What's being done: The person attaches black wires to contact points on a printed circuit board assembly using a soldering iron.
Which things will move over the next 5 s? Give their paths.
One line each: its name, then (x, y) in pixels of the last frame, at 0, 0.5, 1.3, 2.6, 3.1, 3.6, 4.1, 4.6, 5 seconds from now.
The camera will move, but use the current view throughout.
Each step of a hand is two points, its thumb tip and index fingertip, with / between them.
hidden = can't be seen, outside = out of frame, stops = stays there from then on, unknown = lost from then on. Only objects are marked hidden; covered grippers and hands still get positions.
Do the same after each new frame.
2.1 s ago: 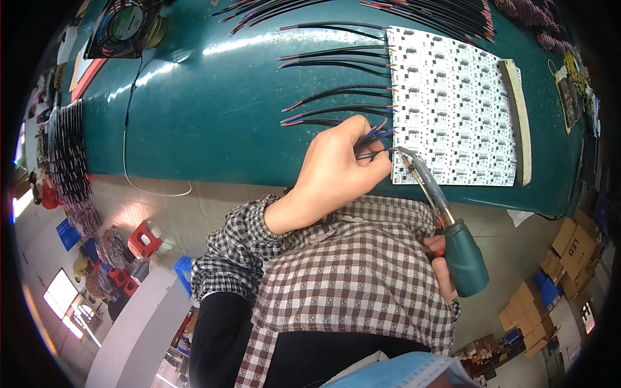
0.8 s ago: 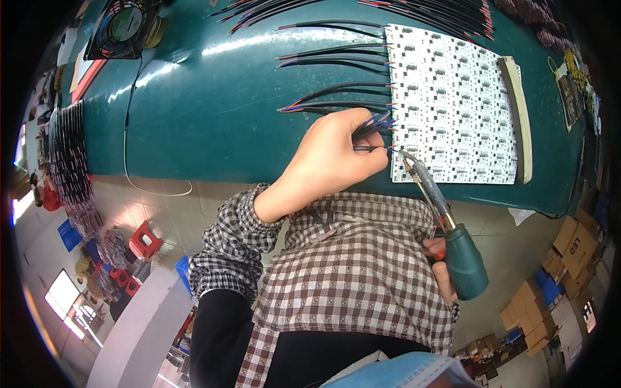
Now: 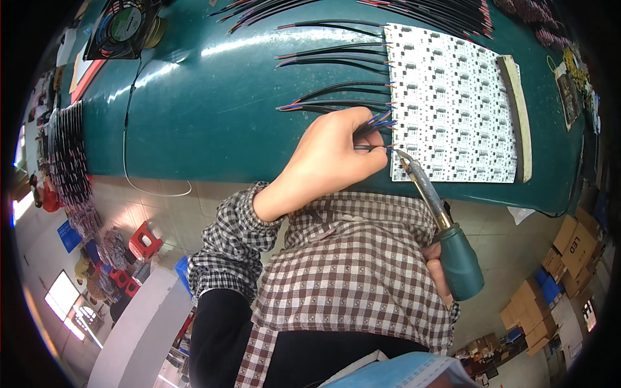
green soldering gun: (451, 236) (474, 234) (461, 236) (460, 233) (457, 230) (461, 232) (460, 235) (457, 233) (453, 236)
bunch of black wires with blue tips: (367, 128) (365, 126) (367, 145) (373, 138) (374, 135) stops
right hand: (416, 265)/(432, 241) (458, 264)/(453, 229) (430, 266)/(447, 231) (427, 262)/(443, 234) (423, 258)/(443, 228) (429, 262)/(446, 231) (437, 262)/(441, 242) (426, 262)/(445, 229) (415, 265)/(439, 239)

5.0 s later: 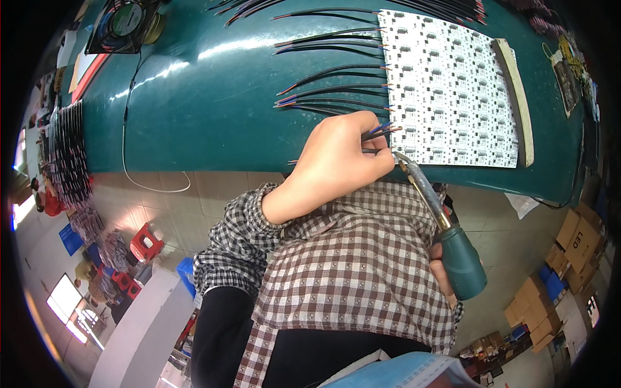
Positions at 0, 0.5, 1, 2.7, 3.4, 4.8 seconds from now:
green soldering gun: (452, 237) (482, 229) (524, 172) (541, 226) (538, 213) (512, 219)
bunch of black wires with blue tips: (373, 133) (375, 140) (350, 38) hidden hidden hidden
bunch of black wires with red and white tips: hidden hidden hidden outside (350, 62) (409, 87)
left hand: (382, 152)/(370, 149) (383, 144)/(372, 144) (362, 42)/(348, 29) outside (378, 86)/(370, 82) (405, 106)/(391, 97)
right hand: (414, 266)/(438, 239) (462, 259)/(457, 230) (512, 200)/(505, 164) (533, 245)/(526, 201) (527, 247)/(523, 196) (491, 255)/(486, 217)

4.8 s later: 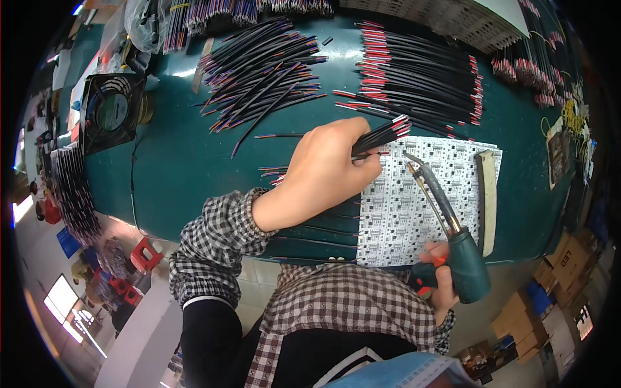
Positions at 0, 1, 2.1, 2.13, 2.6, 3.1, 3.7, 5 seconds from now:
green soldering gun: (461, 241) (447, 238) (449, 237) (449, 237) (446, 235) (444, 235) (455, 234) (445, 227)
right hand: (440, 270)/(440, 238) (415, 266)/(431, 244) (428, 266)/(428, 251) (427, 265)/(427, 251) (412, 264)/(429, 243) (408, 265)/(424, 244) (434, 263)/(430, 242) (412, 257)/(433, 230)

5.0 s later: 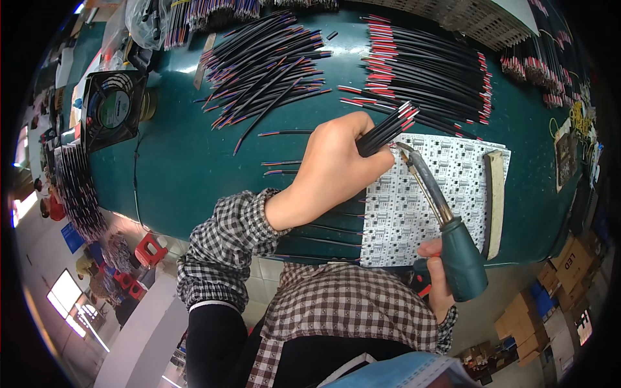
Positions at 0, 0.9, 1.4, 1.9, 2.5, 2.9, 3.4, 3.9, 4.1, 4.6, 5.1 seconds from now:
green soldering gun: (454, 231) (454, 231) (457, 234) (487, 246) (501, 234) (507, 242) (509, 231) (511, 226) (508, 231) (502, 227) (496, 251)
bunch of black wires with red and white tips: (381, 133) (381, 133) (382, 131) (355, 114) (306, 78) outside hidden hidden hidden hidden (202, 77)
left hand: (379, 150)/(367, 150) (378, 151)/(367, 150) (379, 149)/(367, 148) (359, 139)/(344, 136) (327, 87)/(307, 83) outside unknown
right hand: (419, 261)/(442, 234) (419, 260)/(437, 236) (418, 262)/(436, 238) (479, 273)/(471, 231) (499, 255)/(487, 222) (504, 255)/(495, 224) (509, 249)/(497, 216) (512, 244)/(498, 212) (504, 249)/(492, 217) (501, 247)/(489, 216) (488, 273)/(480, 230)

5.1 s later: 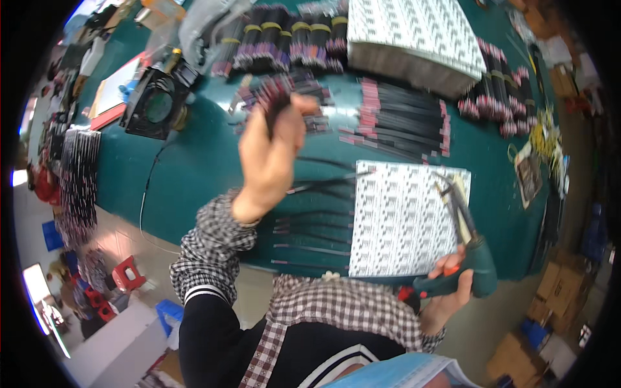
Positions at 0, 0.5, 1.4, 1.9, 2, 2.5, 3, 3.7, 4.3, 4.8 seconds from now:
green soldering gun: (475, 256) (448, 258) (430, 262) (427, 260) (431, 260) (433, 263) (426, 267) stops
bunch of black wires with red and white tips: (275, 105) (350, 174) (359, 178) stops
left hand: (290, 111)/(300, 97) (365, 193)/(361, 185) (360, 192)/(352, 187) (358, 194)/(355, 185) (361, 192)/(356, 184) (361, 191)/(356, 188) stops
right hand: (471, 274)/(458, 244) (438, 275)/(434, 251) (403, 285)/(413, 265) (399, 283)/(409, 270) (402, 283)/(413, 269) (406, 286)/(420, 263) (399, 290)/(406, 276) (395, 287)/(402, 276) stops

